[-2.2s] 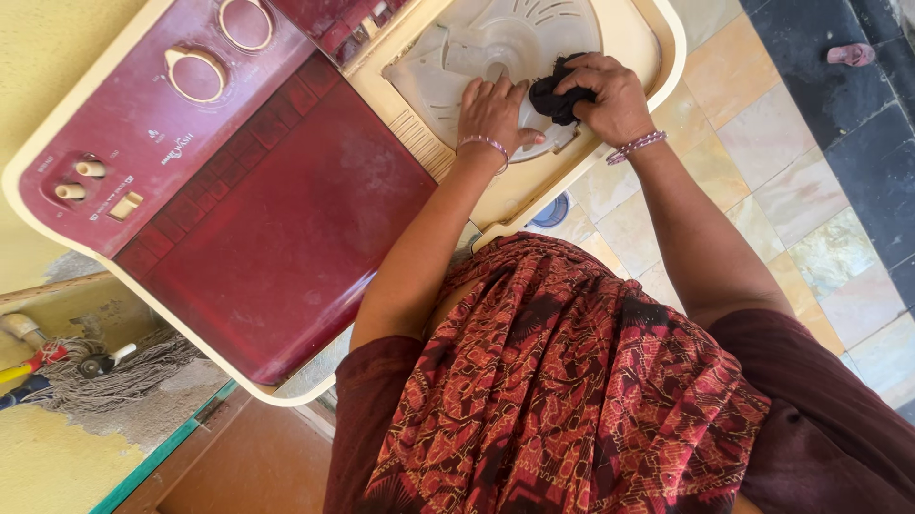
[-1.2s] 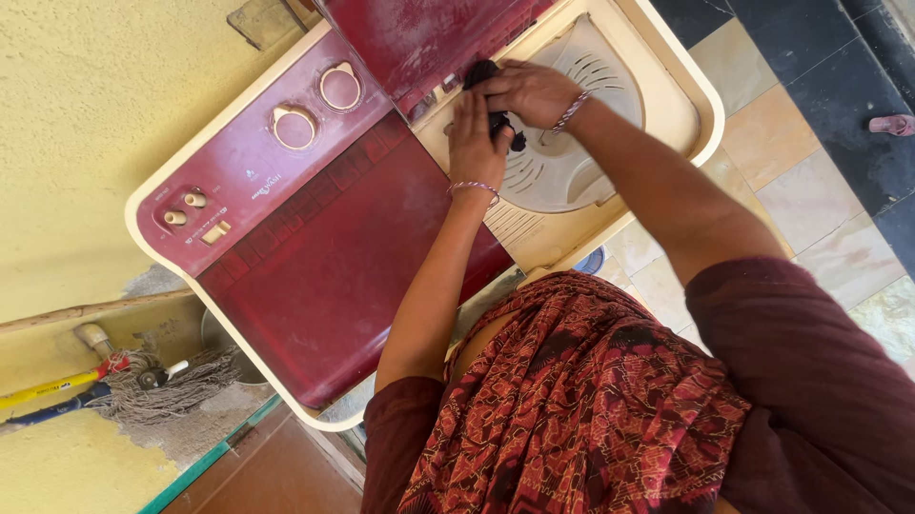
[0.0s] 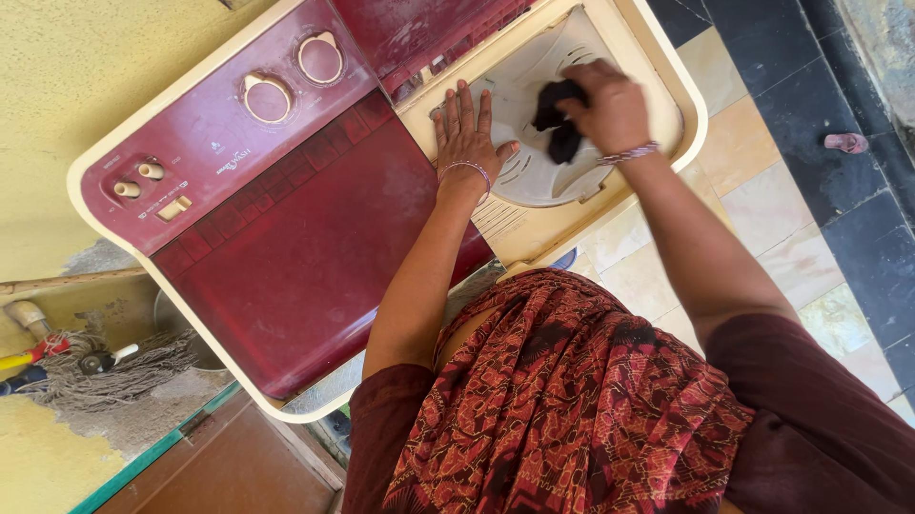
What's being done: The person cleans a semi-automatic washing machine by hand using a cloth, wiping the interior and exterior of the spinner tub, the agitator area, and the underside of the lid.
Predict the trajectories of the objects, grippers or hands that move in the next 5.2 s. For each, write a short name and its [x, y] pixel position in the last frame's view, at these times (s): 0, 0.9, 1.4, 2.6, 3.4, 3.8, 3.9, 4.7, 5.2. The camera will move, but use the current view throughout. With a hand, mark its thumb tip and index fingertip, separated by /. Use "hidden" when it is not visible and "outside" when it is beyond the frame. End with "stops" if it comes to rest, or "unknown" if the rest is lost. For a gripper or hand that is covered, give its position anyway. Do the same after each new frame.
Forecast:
black cleaning cloth: [560, 114] [521, 118] [510, 121] [520, 128] [503, 123] [499, 135] [505, 143] [506, 88] [484, 101]
right hand: [561, 110]/[562, 81] [539, 121]/[525, 118] [503, 108]/[493, 99] [515, 132]/[516, 127] [514, 134]/[510, 115] [505, 133]/[496, 130] [509, 137]/[499, 138] [516, 101]/[521, 48] [505, 121]/[474, 119]

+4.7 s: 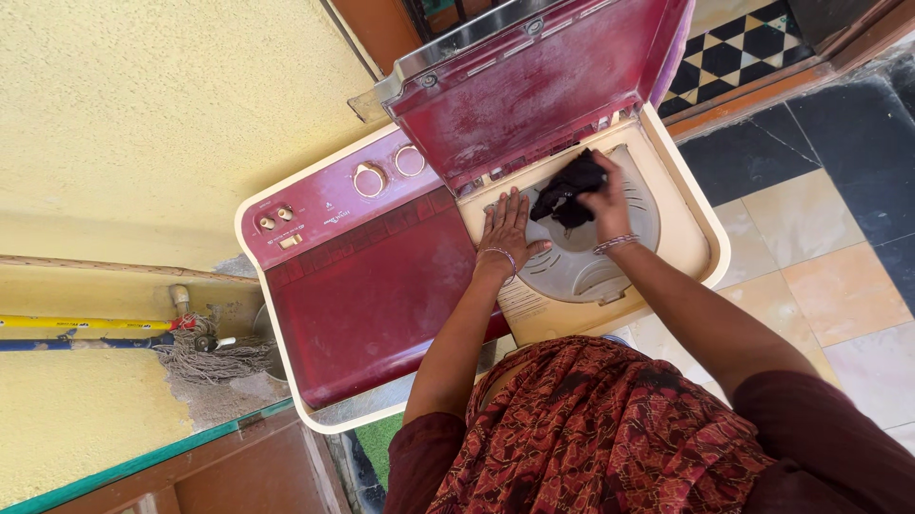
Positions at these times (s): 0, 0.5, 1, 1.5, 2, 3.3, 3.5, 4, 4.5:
black cleaning cloth: [569, 190] [549, 198] [516, 190] [574, 180] [518, 203] [556, 233] [560, 240] [559, 220] [563, 220]
left hand: [553, 246]/[524, 193] [554, 248]/[521, 193] [551, 244]/[496, 185] [546, 244]/[502, 181] [499, 228]/[497, 180] [520, 231]/[527, 213] stops
right hand: [576, 201]/[585, 162] [565, 216]/[539, 210] [524, 203]/[503, 182] [577, 177]/[565, 162] [521, 224]/[509, 223] [561, 225]/[560, 222] [569, 235]/[552, 233] [566, 226]/[555, 221] [571, 212]/[563, 198]

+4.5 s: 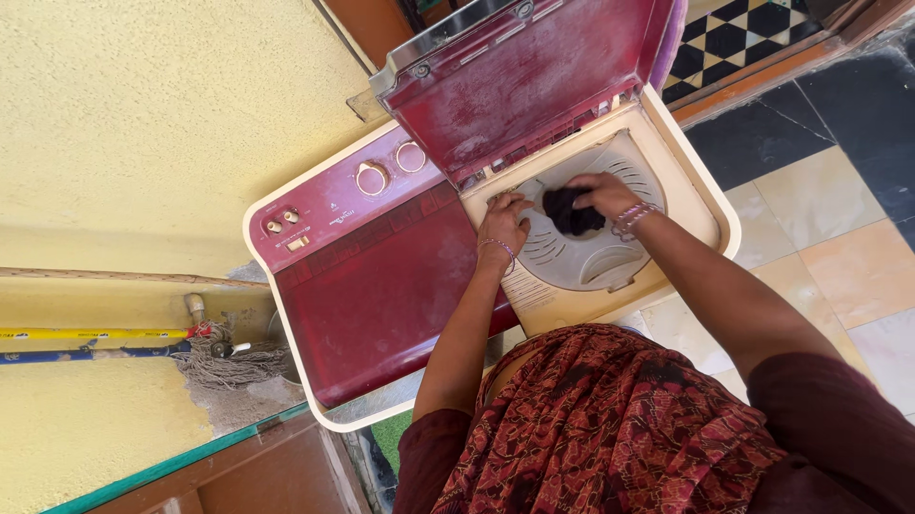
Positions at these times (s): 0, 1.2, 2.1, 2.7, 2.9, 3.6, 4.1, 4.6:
black cleaning cloth: [570, 210] [604, 152] [611, 157] [627, 250] [554, 257] [494, 179] [513, 256] [438, 229]
left hand: [526, 222]/[532, 203] [530, 225]/[532, 206] [529, 223]/[533, 204] [531, 220]/[533, 201] [519, 212]/[522, 192] [477, 204]/[465, 187] [462, 202]/[454, 186] [424, 218]/[397, 206]
right hand: [578, 202]/[569, 188] [619, 155]/[595, 139] [629, 161]/[622, 139] [629, 254]/[626, 245] [566, 250]/[563, 231] [523, 186]/[498, 178] [542, 265]/[525, 272] [472, 231]/[451, 213]

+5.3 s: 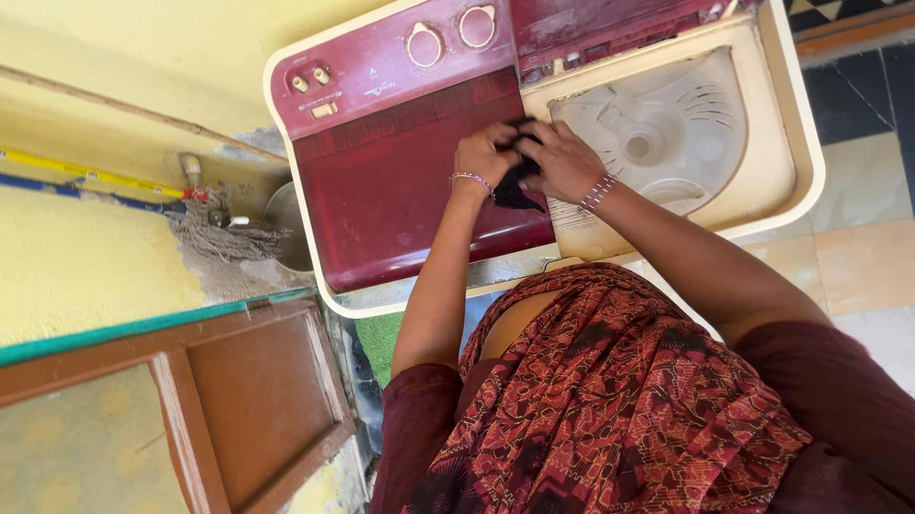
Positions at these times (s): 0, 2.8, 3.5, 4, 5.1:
black cleaning cloth: [518, 171] hidden outside outside outside
left hand: [518, 157]/[513, 130] outside outside outside outside

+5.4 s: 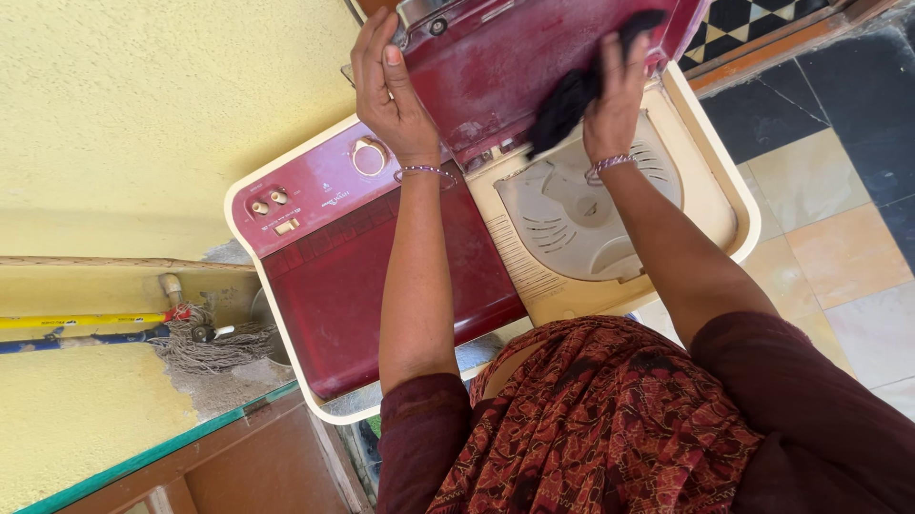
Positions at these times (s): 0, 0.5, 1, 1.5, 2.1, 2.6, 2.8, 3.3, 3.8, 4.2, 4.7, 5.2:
black cleaning cloth: [575, 94] [532, 126] [574, 105] [478, 165] [525, 157] [517, 163] [494, 155] [469, 152] [484, 158] [488, 165] [567, 122] [576, 118]
left hand: [389, 49]/[396, 20] [390, 48]/[397, 18] [387, 48]/[394, 17] [395, 49]/[398, 17] [466, 139]/[426, 120] [469, 173]/[440, 131] [465, 176]/[442, 130] [465, 173]/[443, 127] [499, 198]/[450, 151] [496, 199]/[455, 150] [500, 187]/[454, 151] [508, 189]/[453, 158]
right hand: [603, 103]/[602, 44] [556, 131]/[556, 95] [580, 127]/[583, 89] [497, 182]/[475, 176] [545, 170]/[524, 153] [536, 182]/[508, 169] [518, 166]/[485, 135] [488, 150]/[460, 130] [501, 175]/[475, 162] [503, 182]/[479, 172] [573, 149]/[558, 131] [587, 147]/[562, 140]

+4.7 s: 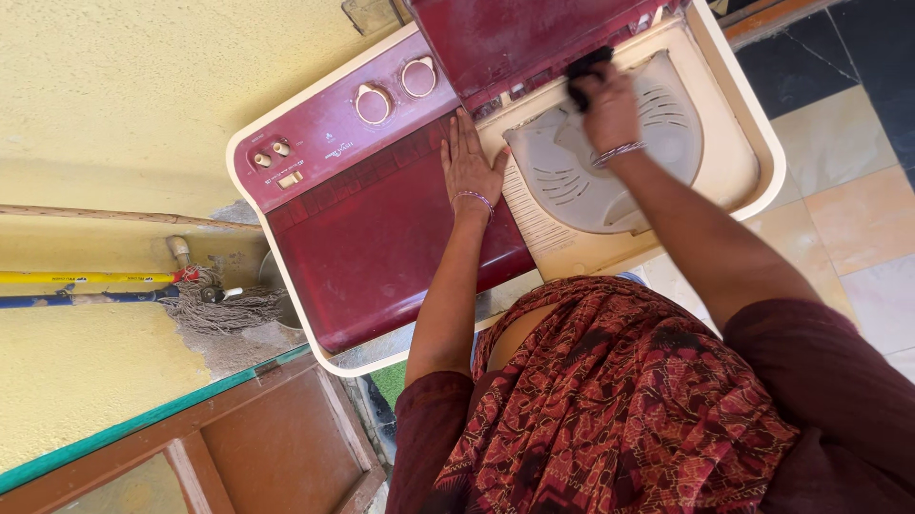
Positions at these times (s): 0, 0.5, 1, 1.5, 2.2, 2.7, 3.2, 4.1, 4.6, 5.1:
black cleaning cloth: [585, 74] [594, 70] [518, 114] [655, 37] [679, 63] [719, 160] [629, 237] [580, 198] [527, 162] [526, 195]
left hand: [509, 149]/[460, 109] [518, 151]/[459, 116] [496, 139]/[458, 114] [507, 142]/[457, 115] [499, 152]/[461, 116] [499, 153]/[464, 115] [493, 155]/[464, 117] [494, 153]/[463, 112] [496, 144]/[462, 108] [494, 136]/[462, 106]
right hand: [590, 105]/[574, 86] [606, 103]/[579, 95] [519, 156]/[495, 150] [629, 82]/[614, 68] [671, 100]/[658, 93] [719, 172]/[726, 170] [625, 237]/[631, 228] [592, 230]/[564, 211] [536, 177]/[516, 173] [548, 201]/[532, 202]

